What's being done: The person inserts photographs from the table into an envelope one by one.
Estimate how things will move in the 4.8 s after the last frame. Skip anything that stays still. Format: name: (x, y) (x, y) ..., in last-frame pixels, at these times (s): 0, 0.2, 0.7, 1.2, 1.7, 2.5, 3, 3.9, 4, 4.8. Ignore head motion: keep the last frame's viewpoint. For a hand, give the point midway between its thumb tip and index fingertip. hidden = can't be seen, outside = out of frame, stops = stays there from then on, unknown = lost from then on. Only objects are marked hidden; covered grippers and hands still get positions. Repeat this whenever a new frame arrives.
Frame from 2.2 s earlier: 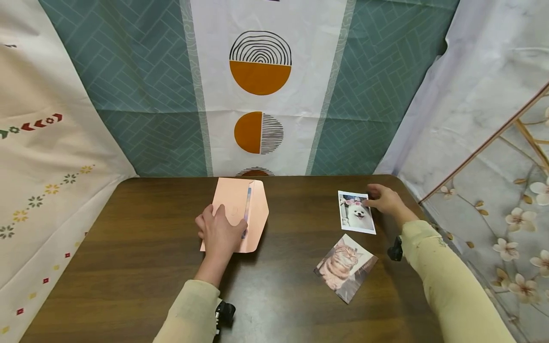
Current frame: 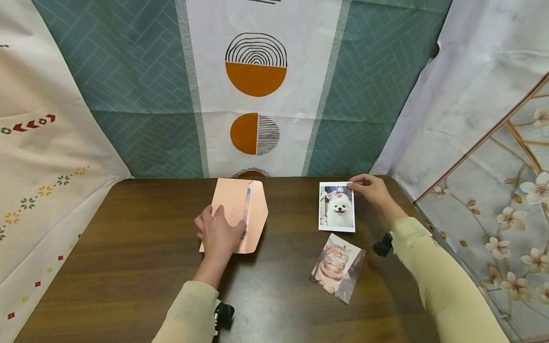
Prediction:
white dog photo: (336, 207) (331, 201) (307, 201) (282, 210) (273, 216) (272, 213) (261, 209) (257, 207) stops
right hand: (347, 184) (343, 179) (318, 177) (287, 184) (276, 189) (274, 186) (266, 182) (263, 188) (262, 188) (256, 191)

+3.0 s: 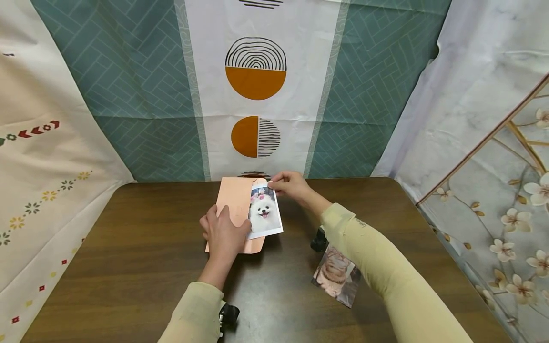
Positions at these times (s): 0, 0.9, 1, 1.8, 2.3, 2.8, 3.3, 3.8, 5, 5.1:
right hand: (267, 185) (264, 191) (263, 191) (257, 194) (257, 193) (256, 194) (262, 191) (288, 193) (343, 240) (344, 244)

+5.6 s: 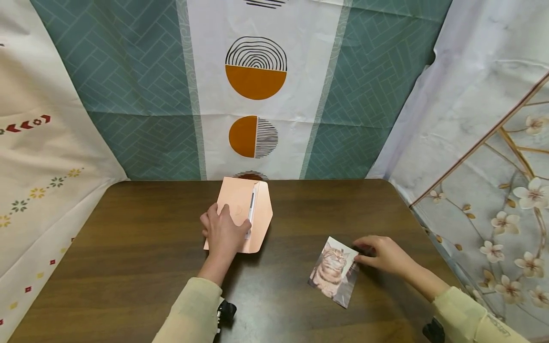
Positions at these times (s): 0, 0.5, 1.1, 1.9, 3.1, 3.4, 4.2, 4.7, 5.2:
ginger cat photo: (335, 272) (335, 271) (335, 268) (335, 268) (316, 232) (297, 225) (275, 226) (275, 221) (276, 220)
right hand: (352, 253) (349, 253) (346, 249) (342, 250) (332, 214) (311, 206) (283, 204) (282, 199) (283, 198)

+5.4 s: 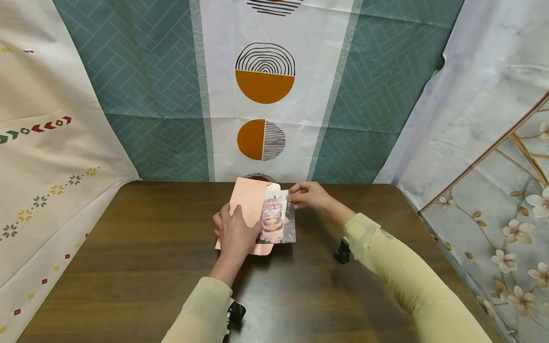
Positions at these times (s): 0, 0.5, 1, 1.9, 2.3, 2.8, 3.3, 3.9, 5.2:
peach envelope: (250, 216) (253, 216) (253, 216) (253, 216) (254, 216) (254, 215) (254, 215) (255, 215) (250, 228)
ginger cat photo: (275, 217) (272, 214) (271, 216) (266, 218) (265, 218) (265, 217) (266, 217) (266, 218) (261, 227)
left hand: (248, 216) (251, 215) (251, 215) (250, 214) (250, 215) (251, 214) (252, 214) (252, 214) (247, 227)
right hand: (286, 197) (278, 195) (278, 198) (269, 201) (267, 201) (267, 204) (266, 205) (266, 206) (307, 204)

